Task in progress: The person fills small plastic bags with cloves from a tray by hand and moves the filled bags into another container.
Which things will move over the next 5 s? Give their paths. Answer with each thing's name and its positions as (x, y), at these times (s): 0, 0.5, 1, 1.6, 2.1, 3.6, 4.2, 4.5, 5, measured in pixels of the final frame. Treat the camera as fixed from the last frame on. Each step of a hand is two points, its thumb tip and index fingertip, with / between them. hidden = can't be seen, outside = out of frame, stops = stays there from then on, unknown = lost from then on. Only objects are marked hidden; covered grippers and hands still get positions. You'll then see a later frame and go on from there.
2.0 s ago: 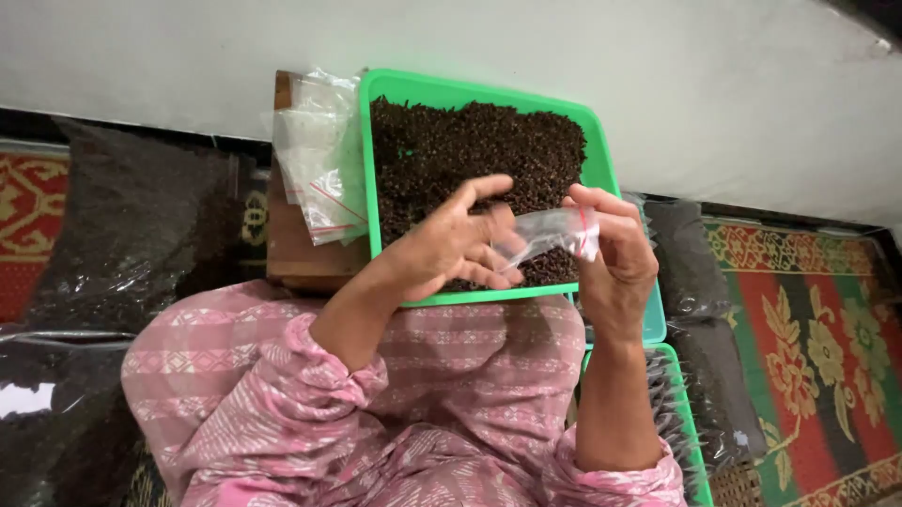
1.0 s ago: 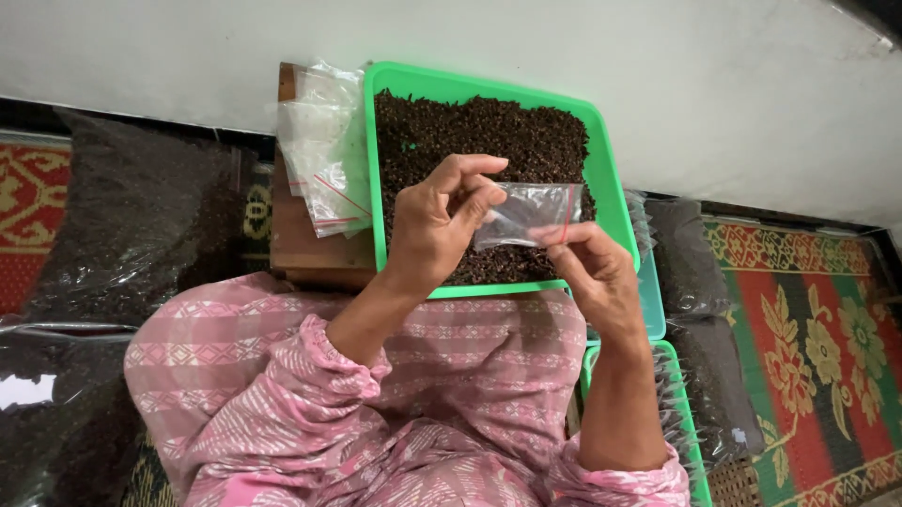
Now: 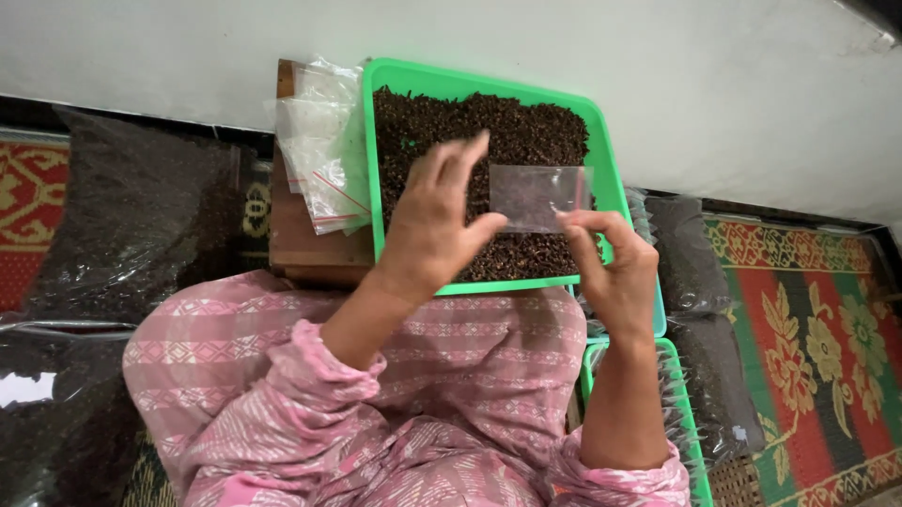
small clear zip bag with red seal: (540, 199) (509, 213) (507, 216) (501, 210) (498, 216) (528, 193) (513, 228) (504, 224) (501, 217)
left hand: (500, 218)/(487, 133) (512, 244)/(506, 159) (508, 241)/(507, 164) (499, 220)/(504, 165) (505, 229)/(512, 175) (502, 237)/(487, 156) (528, 267)/(506, 156) (523, 250)/(508, 175) (514, 238)/(503, 169)
right hand: (565, 227)/(566, 224) (506, 237)/(513, 233) (503, 234)/(505, 204) (527, 251)/(540, 184) (516, 217)/(518, 194) (554, 172)/(558, 164) (514, 214)/(514, 203) (509, 211)/(511, 210) (513, 214)/(522, 192)

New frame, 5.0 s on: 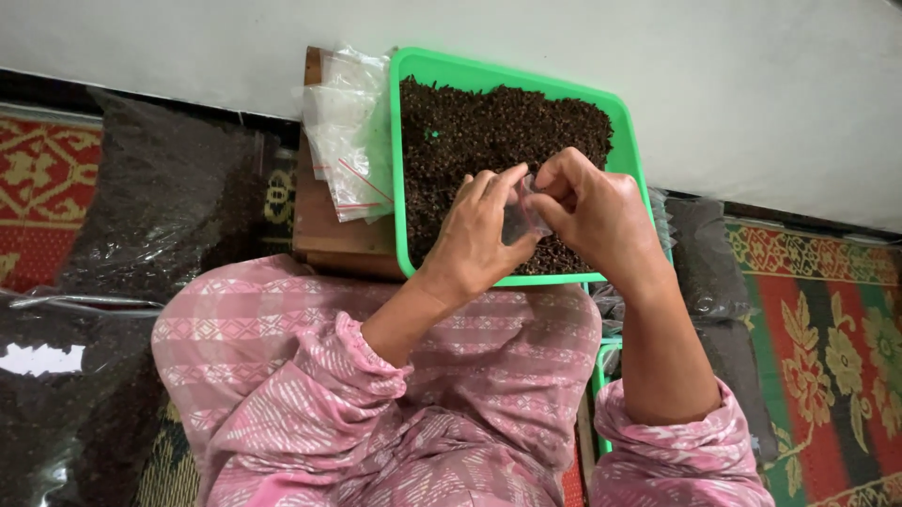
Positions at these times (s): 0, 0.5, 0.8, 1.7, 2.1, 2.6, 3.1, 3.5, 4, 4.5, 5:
small clear zip bag with red seal: (521, 213) (523, 212) (514, 216) (509, 195) stops
left hand: (534, 235)/(526, 164) (532, 235)/(527, 188) (525, 228)/(525, 194) (511, 213)/(501, 173) (509, 212)/(498, 179) stops
right hand: (534, 210)/(544, 189) (562, 204)/(535, 211) (548, 233)/(535, 238) (528, 225)/(527, 183) (541, 193)/(534, 167) (544, 191)/(525, 153) (543, 262)/(557, 186) (540, 199)/(533, 171) (513, 204)/(502, 175) (510, 217)/(505, 164) (545, 200)/(536, 170)

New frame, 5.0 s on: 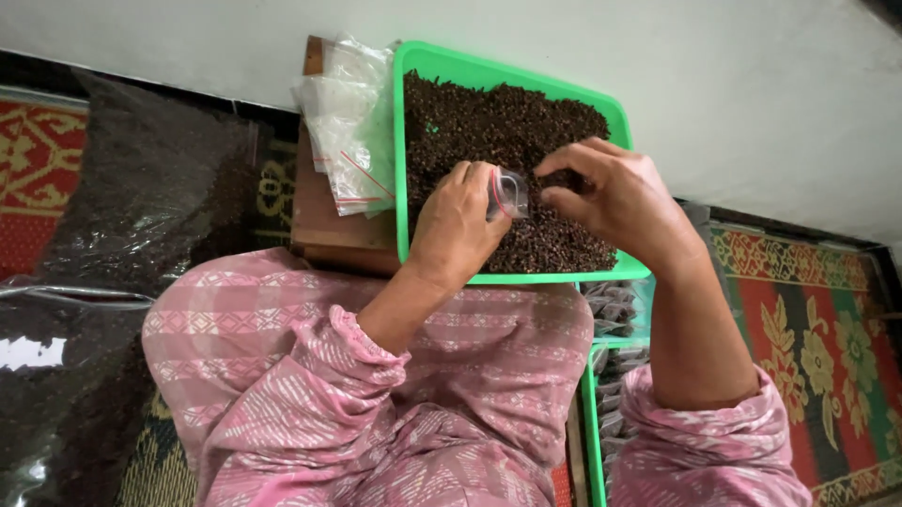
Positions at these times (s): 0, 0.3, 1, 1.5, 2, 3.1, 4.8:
small clear zip bag with red seal: (507, 194) (497, 197) (507, 197) (507, 198) (506, 196) (543, 188) (555, 250)
left hand: (506, 209)/(492, 179) (504, 209)/(491, 184) (505, 212)/(493, 181) (503, 210)/(494, 185) (507, 214)/(493, 181) (542, 218)/(529, 158) (516, 162)/(513, 150)
right hand: (546, 200)/(538, 170) (512, 208)/(505, 173) (518, 224)/(513, 187) (525, 191)/(515, 166) (528, 232)/(525, 193) (576, 182)/(574, 177) (684, 276)/(676, 266)

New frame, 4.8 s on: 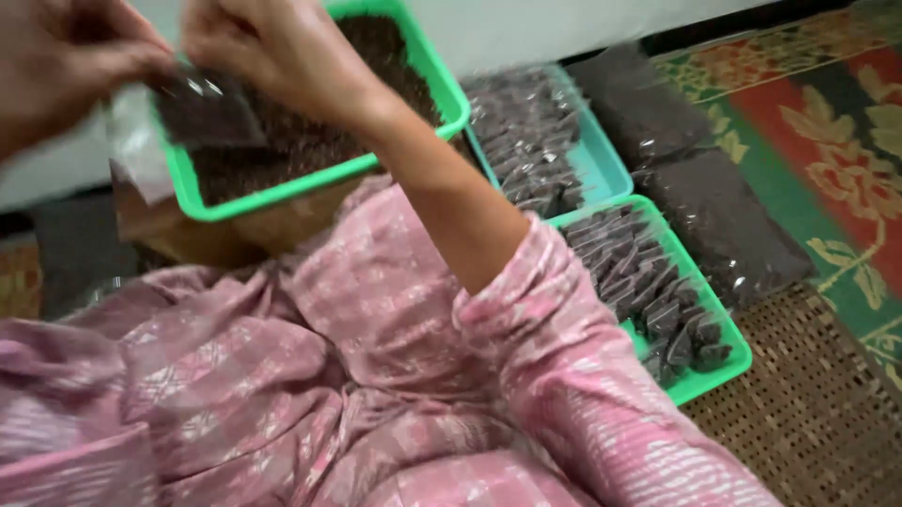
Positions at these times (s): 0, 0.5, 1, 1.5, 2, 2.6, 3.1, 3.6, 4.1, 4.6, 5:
small clear zip bag with red seal: (209, 107) (445, 65) (572, 43) (589, 138) (576, 134) hidden hidden hidden hidden hidden hidden
small clear zip bag with red seal: hidden hidden hidden hidden hidden hidden (133, 154) (139, 160) (174, 99) (259, 97) (266, 94)

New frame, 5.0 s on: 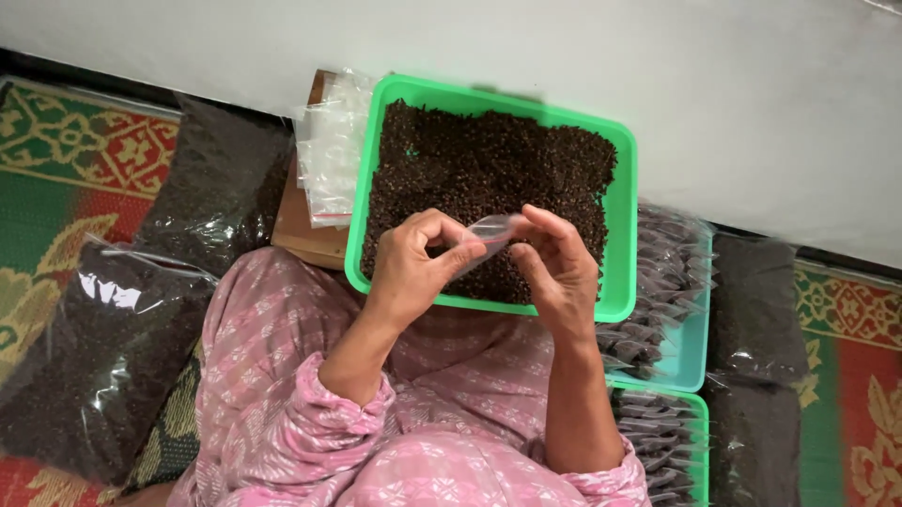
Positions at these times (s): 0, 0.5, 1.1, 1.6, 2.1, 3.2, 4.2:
small clear zip bag with red seal: (486, 239) (487, 250) (495, 235) (471, 237) (424, 222) (472, 210) (477, 211)
left hand: (487, 247)/(476, 243) (487, 264)/(471, 256) (467, 248)/(449, 224) (474, 256)/(472, 206) (458, 226)/(424, 197) (497, 211)/(470, 185) (499, 223)/(473, 182)
right hand: (511, 246)/(529, 207) (496, 258)/(496, 251) (519, 252)/(528, 246) (458, 265)/(473, 248) (463, 245)/(465, 185) (484, 217)/(471, 183) (488, 272)/(493, 220)

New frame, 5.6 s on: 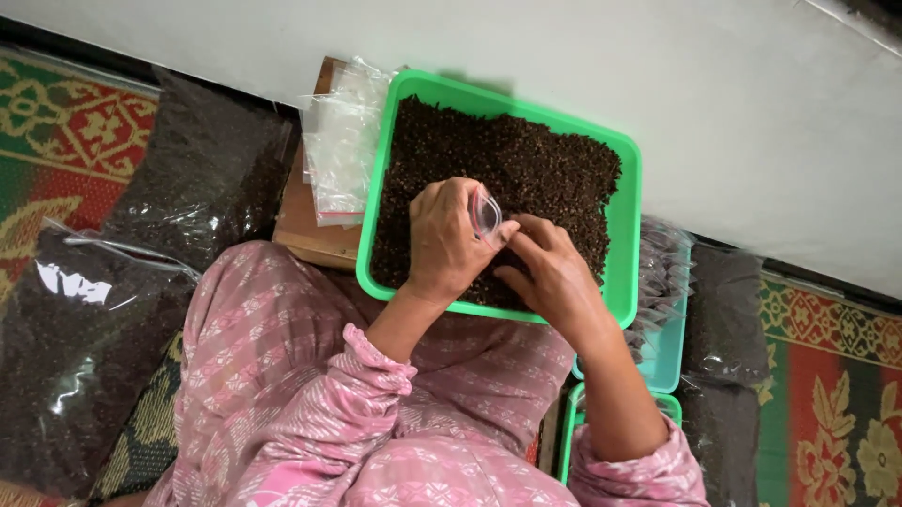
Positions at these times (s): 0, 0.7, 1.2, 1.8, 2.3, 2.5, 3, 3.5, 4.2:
small clear zip bag with red seal: (485, 214) (488, 216) (486, 215) (512, 213) (534, 217) (528, 217) (510, 192) (493, 214) (491, 217)
left hand: (519, 229)/(480, 196) (505, 232)/(484, 199) (515, 227)/(487, 203) (524, 232)/(506, 198) (510, 222)/(514, 207) (500, 209)/(504, 194) (532, 238)/(483, 146) (518, 234)/(496, 173) (519, 233)/(491, 195)
right hand: (495, 273)/(499, 237) (502, 211)/(494, 194) (491, 249)/(490, 226) (537, 221)/(535, 214) (561, 227)/(564, 224) (560, 213)/(565, 225) (519, 206)/(523, 213) (518, 235)/(519, 194) (540, 234)/(538, 217)

